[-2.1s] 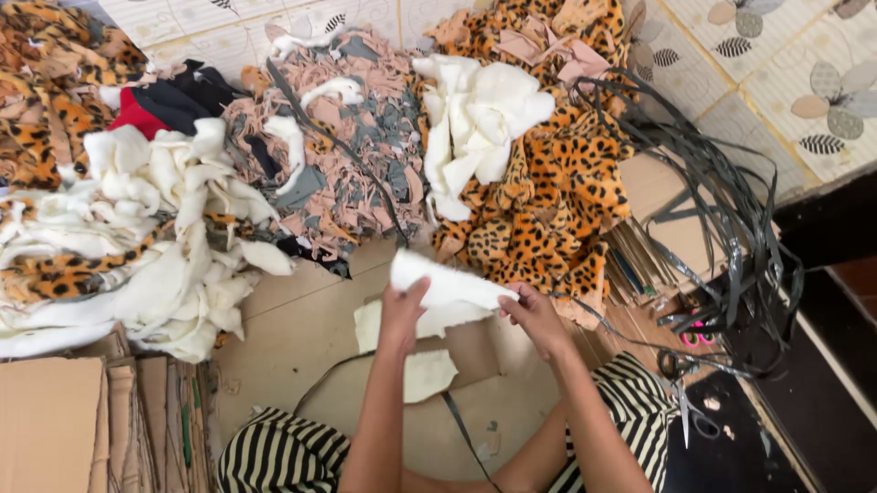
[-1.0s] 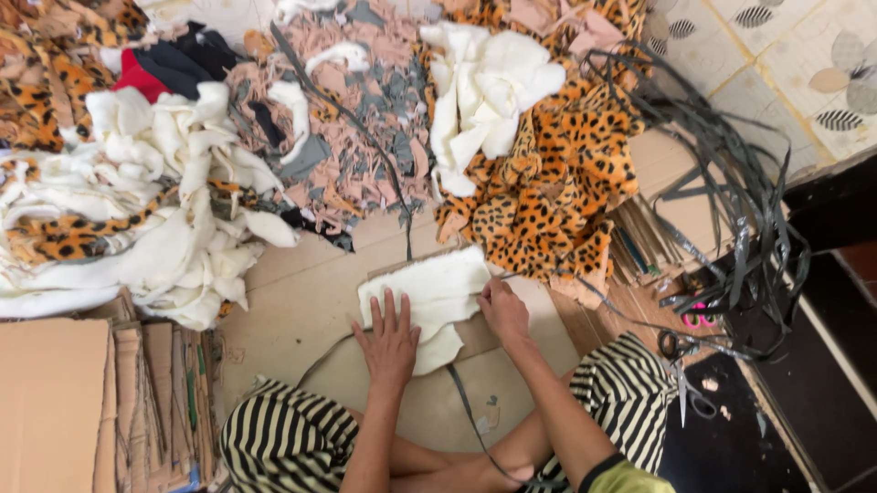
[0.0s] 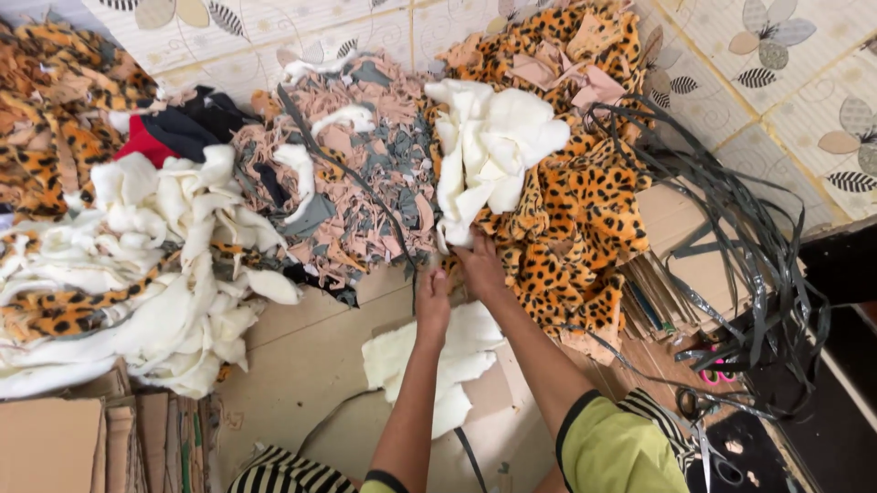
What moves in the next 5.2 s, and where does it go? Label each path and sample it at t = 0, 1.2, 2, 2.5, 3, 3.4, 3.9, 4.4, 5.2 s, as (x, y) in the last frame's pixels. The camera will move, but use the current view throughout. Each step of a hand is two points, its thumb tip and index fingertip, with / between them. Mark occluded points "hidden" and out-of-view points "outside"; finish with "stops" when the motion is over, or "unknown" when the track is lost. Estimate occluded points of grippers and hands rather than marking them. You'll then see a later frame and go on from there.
small white fleece scrap: (456, 223) (483, 390) (480, 394) (493, 382) (478, 391) (473, 398) (460, 401) (451, 406) hidden
left hand: (439, 271)/(438, 265) (473, 404)/(475, 387) (445, 404)/(442, 399) (488, 379)/(482, 365) (450, 401)/(442, 394) (441, 407)/(427, 398) (432, 411)/(420, 405) (426, 396)/(412, 375) (435, 389)/(422, 354)
right hand: (459, 264)/(453, 248) (505, 364)/(510, 341) (511, 372)/(508, 352) (499, 368)/(498, 360) (501, 385)/(508, 382) (504, 391)/(513, 393) (477, 387)/(481, 377) (453, 388)/(456, 360) (432, 382)/(430, 346)

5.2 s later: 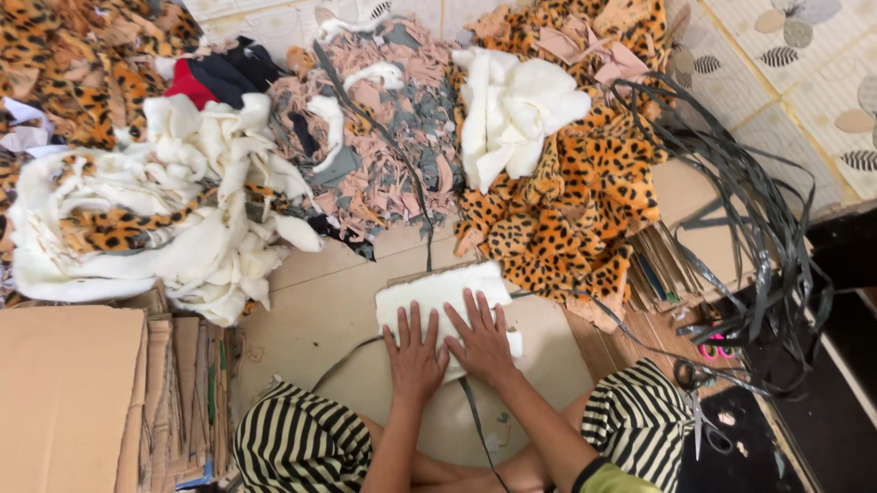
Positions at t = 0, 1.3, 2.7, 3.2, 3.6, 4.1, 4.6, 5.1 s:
bunch of pink and grey fabric shreds: (367, 133) (373, 127) (376, 142) (361, 117) (345, 70) (356, 88) (463, 296) (459, 304)
left hand: (446, 345)/(436, 311) (370, 177)/(365, 139) (374, 201)/(367, 179) (378, 176)/(336, 123) (327, 108)/(321, 66) (337, 148)/(326, 87) (460, 319)/(443, 289) (447, 325)/(425, 305)
right hand: (444, 339)/(444, 305) (397, 170)/(382, 148) (399, 158)/(421, 168) (382, 137)/(359, 116) (364, 97)/(339, 55) (388, 123)/(353, 72) (472, 301)/(467, 271) (468, 330)/(465, 310)

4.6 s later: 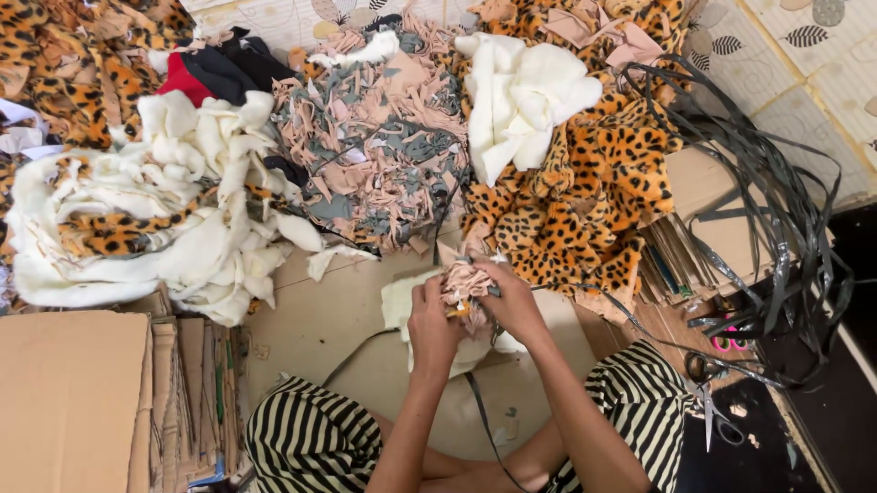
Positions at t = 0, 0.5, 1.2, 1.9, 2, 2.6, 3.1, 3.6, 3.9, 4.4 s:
bunch of pink and grey fabric shreds: (466, 290) (462, 297) (457, 303) (452, 306) (453, 309) (443, 314) (464, 304) (448, 306) (455, 310) (459, 305)
left hand: (463, 313)/(445, 283) (450, 319)/(428, 299) (439, 319)/(427, 296) (487, 349)/(451, 294) (487, 354)/(454, 296) (395, 322)/(395, 320) (481, 328)/(470, 293) (475, 338)/(467, 303) (472, 338)/(447, 303) (469, 323)/(448, 291)
right hand: (476, 295)/(470, 265) (472, 323)/(468, 303) (466, 320)/(459, 301) (468, 290)/(455, 275) (473, 293)/(466, 282) (457, 291)/(457, 281) (484, 324)/(482, 314) (447, 263)/(450, 239) (464, 295)/(447, 291) (473, 278)/(473, 259)

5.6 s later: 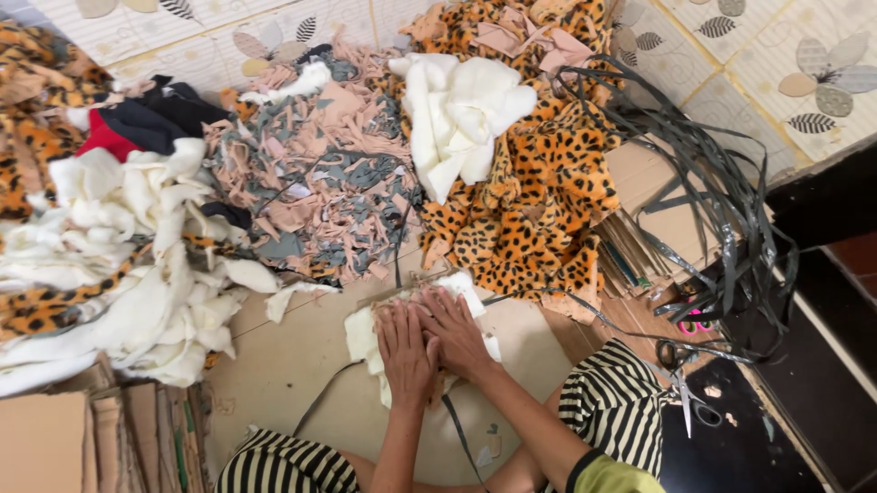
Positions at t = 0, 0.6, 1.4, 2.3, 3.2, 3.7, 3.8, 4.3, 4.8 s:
bunch of pink and grey fabric shreds: (422, 326) (428, 319) (421, 324) (432, 388) stops
long white fleece scrap: hidden hidden (452, 154) (445, 260) (421, 312) (419, 324) (417, 324) (422, 322) (417, 311)
left hand: (441, 335)/(413, 305) (441, 338)/(413, 307) (441, 331)/(414, 297) (421, 251)/(414, 250) (382, 330)/(393, 326) (385, 339)/(381, 322) (387, 339)/(372, 315) (377, 324)/(367, 305) (436, 336)/(407, 307)
right hand: (419, 330)/(409, 306) (425, 329)/(414, 303) (427, 316)/(411, 306) (489, 283)/(513, 259) (464, 289)/(460, 286) (466, 289)/(468, 274) (474, 291)/(476, 278) (403, 345)/(398, 312) (415, 346)/(403, 319)

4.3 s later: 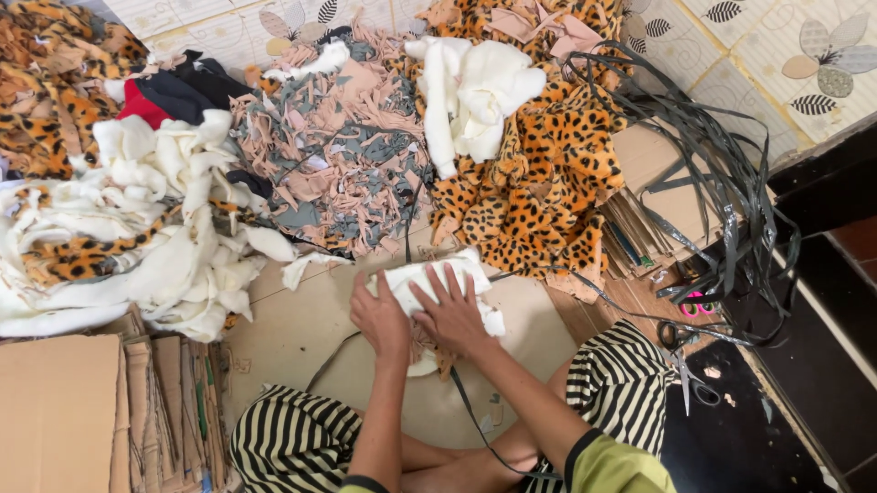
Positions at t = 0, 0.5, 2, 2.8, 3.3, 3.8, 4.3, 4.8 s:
long white fleece scrap: (432, 282) (427, 283) (410, 285) stops
broad white fleece piece: hidden (472, 128) (458, 167) (445, 285) (439, 315) (439, 314) (438, 324) (438, 324)
left hand: (388, 295)/(379, 277) (444, 309)/(417, 280) (396, 276)/(373, 263) (409, 290)/(395, 282) (399, 323)/(393, 332) (430, 299)/(418, 274) stops
right hand: (412, 313)/(408, 283) (423, 316)/(413, 290) (462, 170)/(487, 164) (497, 255)/(492, 249) (473, 284)/(480, 287) (439, 288)/(437, 263) (433, 296)/(426, 269) (433, 292)/(428, 266)

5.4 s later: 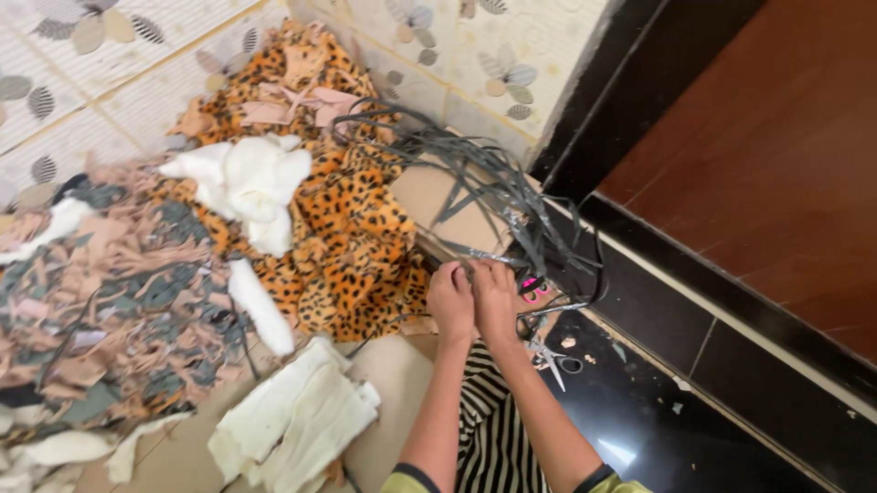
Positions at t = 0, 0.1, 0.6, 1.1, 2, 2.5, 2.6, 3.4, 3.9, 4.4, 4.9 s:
square cardboard sheet: (448, 210) (450, 205) (451, 200) (438, 202) (372, 346) (279, 418) (276, 421) stops
narrow white fleece strip: (260, 308) (260, 308) (260, 308) (260, 308) (260, 308) (260, 308) (260, 308) (260, 308) (260, 308) (268, 300) (242, 299)
left hand: (461, 267)/(460, 263) (473, 263)/(464, 258) (478, 247)/(460, 248) (445, 247)/(443, 254) (316, 381)/(311, 372) (269, 453)/(244, 469) (266, 449)/(229, 461) (286, 400)/(253, 390) (282, 398)/(253, 388) (285, 398)/(270, 379) (320, 393)/(281, 371)
right hand: (468, 277)/(470, 264) (492, 265)/(487, 252) (490, 256)/(485, 241) (484, 253)/(482, 232) (426, 321)/(438, 291) (329, 372)/(315, 351) (329, 373)/(314, 353) (293, 390)/(287, 358) (302, 343)/(294, 324) (274, 322)/(297, 299) (286, 322)/(281, 309)

